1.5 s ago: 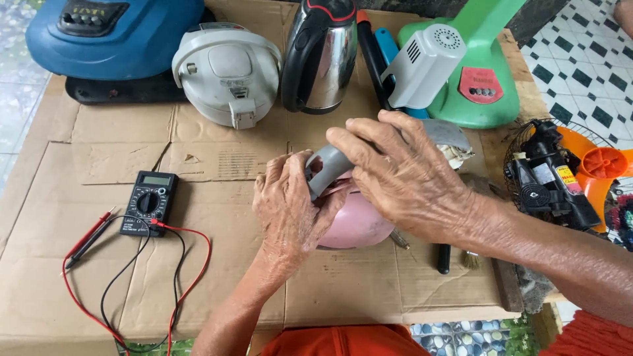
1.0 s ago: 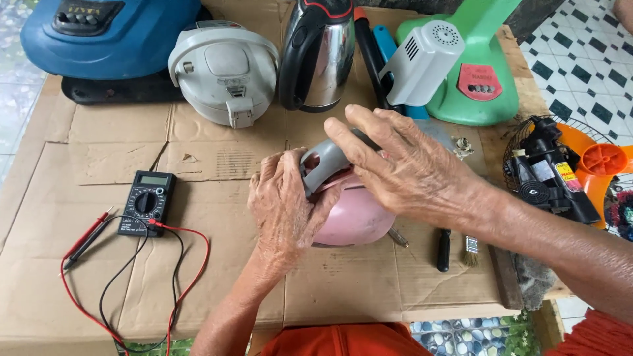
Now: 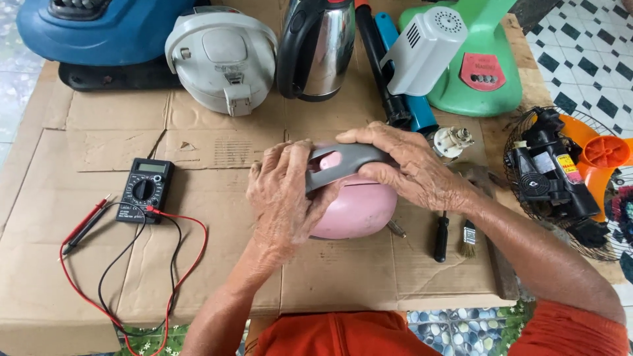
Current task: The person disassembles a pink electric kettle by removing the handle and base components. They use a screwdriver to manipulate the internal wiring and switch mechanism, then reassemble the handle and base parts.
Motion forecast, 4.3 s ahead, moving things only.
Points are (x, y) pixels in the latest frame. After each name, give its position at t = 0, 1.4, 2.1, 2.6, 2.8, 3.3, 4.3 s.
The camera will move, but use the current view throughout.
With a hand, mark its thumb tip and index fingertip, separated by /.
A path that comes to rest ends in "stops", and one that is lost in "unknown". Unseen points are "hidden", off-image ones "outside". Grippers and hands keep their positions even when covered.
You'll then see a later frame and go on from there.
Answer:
pink electric kettle body: (346, 201) (336, 179) (343, 181) (370, 218) (377, 212) (324, 175) (367, 187)
grey kettle lid and handle cover: (346, 158) (333, 130) (316, 108) (386, 184) (404, 179) (415, 158) (399, 149)
small pink switch button: (330, 159) hidden hidden hidden hidden hidden (404, 104)
left hand: (344, 182)/(315, 144) (288, 156)/(288, 148) (279, 138)/(282, 134) (355, 183)/(339, 153) (378, 181)/(363, 146) (411, 176)/(401, 142) (383, 188)/(383, 123)
right hand: (362, 173)/(344, 139) (370, 183)/(394, 123) (390, 195)/(414, 131) (400, 265)/(440, 228) (402, 254)/(433, 215) (378, 213)/(370, 193) (436, 160)/(430, 134)

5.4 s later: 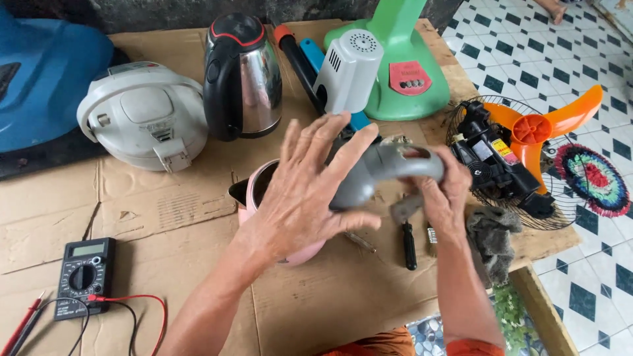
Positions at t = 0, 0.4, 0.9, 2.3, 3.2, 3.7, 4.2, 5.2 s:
pink electric kettle body: (282, 222) (281, 215) (281, 215) (249, 227) (216, 262) (216, 271) (232, 265) (224, 283)
grey kettle lid and handle cover: (386, 166) (423, 177) (437, 202) (430, 185) stops
left hand: (384, 227)/(371, 130) (380, 237)/(364, 189) (424, 217)/(399, 169) (270, 244)/(246, 239) (262, 246)/(239, 249) (281, 250)/(258, 273) (319, 247)/(296, 246) (322, 252)/(306, 242)
right hand: (409, 170)/(415, 152) (451, 196)/(454, 187) (459, 210)/(462, 204) (335, 169)/(347, 159) (320, 229)/(315, 190) (328, 255)/(325, 203) (348, 248)/(335, 208) (348, 251)/(338, 210)

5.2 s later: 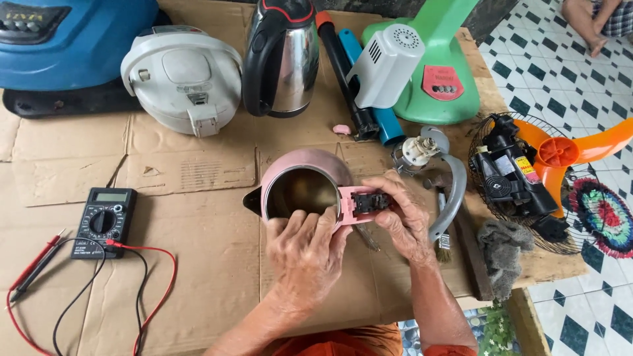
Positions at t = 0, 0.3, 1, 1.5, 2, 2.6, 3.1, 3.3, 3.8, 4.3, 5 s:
pink electric kettle body: (305, 190) (302, 193) (300, 197) (284, 203) (294, 202) (280, 198) (257, 198) (274, 191) (306, 180) (301, 190) (301, 197)
left hand: (345, 220)/(333, 207) (345, 225)/(327, 209) (338, 248)/(320, 239) (316, 233)/(296, 244) (315, 261)/(304, 242) (293, 215)/(286, 225) (234, 202)/(243, 208) (256, 211)/(263, 200) (319, 216)/(319, 216) (325, 244)/(320, 244) (318, 240)/(319, 244)
right hand: (373, 221)/(367, 184) (372, 224)/(361, 185) (351, 245)/(342, 199) (338, 261)/(321, 205) (348, 269)/(337, 221) (330, 245)/(314, 188) (355, 165)/(349, 142) (379, 162)/(371, 151) (350, 218)/(346, 166) (357, 225)/(348, 173) (356, 224)/(346, 173)

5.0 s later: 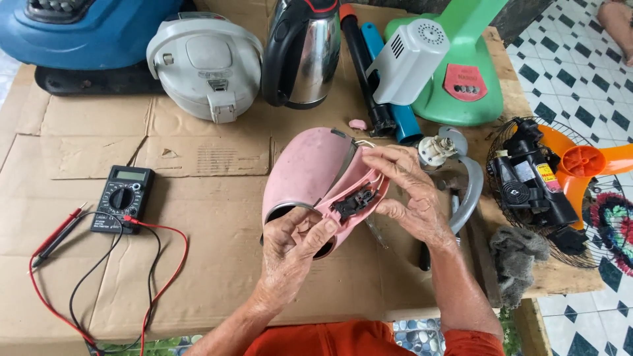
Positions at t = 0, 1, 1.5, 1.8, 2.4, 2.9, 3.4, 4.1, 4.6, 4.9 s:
pink electric kettle body: (316, 183) (297, 180) (283, 173) (278, 175) (283, 172) (284, 175) (300, 176) (312, 173) stops
left hand: (331, 226)/(331, 231) (294, 205)/(304, 219) (288, 194)/(304, 213) (281, 198)/(294, 210) (312, 208)/(304, 209) (333, 213)/(318, 208) (349, 214)/(330, 203) (345, 224)/(339, 202) stops
right hand: (370, 213)/(363, 163) (310, 222)/(334, 176) (308, 202)/(332, 163) (306, 211)/(331, 165) (308, 209)/(329, 175) (314, 217)/(337, 172) (357, 213)/(360, 179) (365, 218)/(357, 186) (352, 220)/(346, 182) (352, 222)/(345, 187)

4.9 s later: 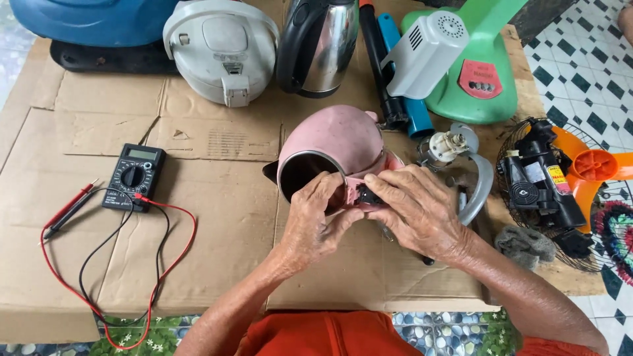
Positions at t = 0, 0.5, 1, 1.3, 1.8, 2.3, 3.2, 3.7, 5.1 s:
pink electric kettle body: (331, 158) (316, 157) (317, 152) (320, 150) (318, 151) (318, 150) (327, 148) (339, 156) (338, 159)
clear-handled screwdriver: (386, 232) (386, 232) (386, 232) (386, 232) (386, 232) (386, 232) (376, 215) (449, 232) (405, 219)
left hand: (367, 209)/(354, 187) (343, 212)/(332, 197) (345, 205)/(340, 186) (340, 189)/(334, 178) (333, 185)/(328, 182) (331, 183)/(328, 180) (327, 167)/(326, 167) (349, 187)/(345, 182) (355, 191)/(350, 187)
right hand: (368, 211)/(365, 175) (335, 214)/(322, 180) (346, 206)/(317, 168) (344, 202)/(315, 157) (343, 220)/(319, 158) (350, 215)/(315, 156) (380, 224)/(387, 217) (461, 241)/(471, 232) (444, 234)/(420, 221)

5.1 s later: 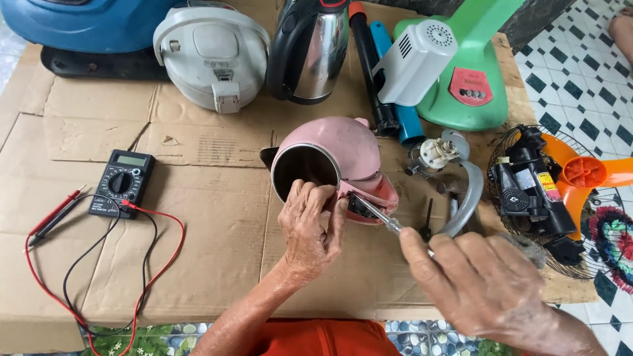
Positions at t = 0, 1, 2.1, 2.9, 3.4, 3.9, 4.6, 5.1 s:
clear-handled screwdriver: (391, 223) (406, 220) (404, 212) (399, 209) (399, 207) (398, 208) (402, 209) (405, 208)
right hand: (430, 237)/(406, 225) (422, 224)/(427, 218) (427, 224)/(424, 214) (424, 216)/(418, 209) (414, 219)/(416, 207) (426, 217)/(413, 206) (417, 225)/(419, 209) (428, 219)/(422, 207)

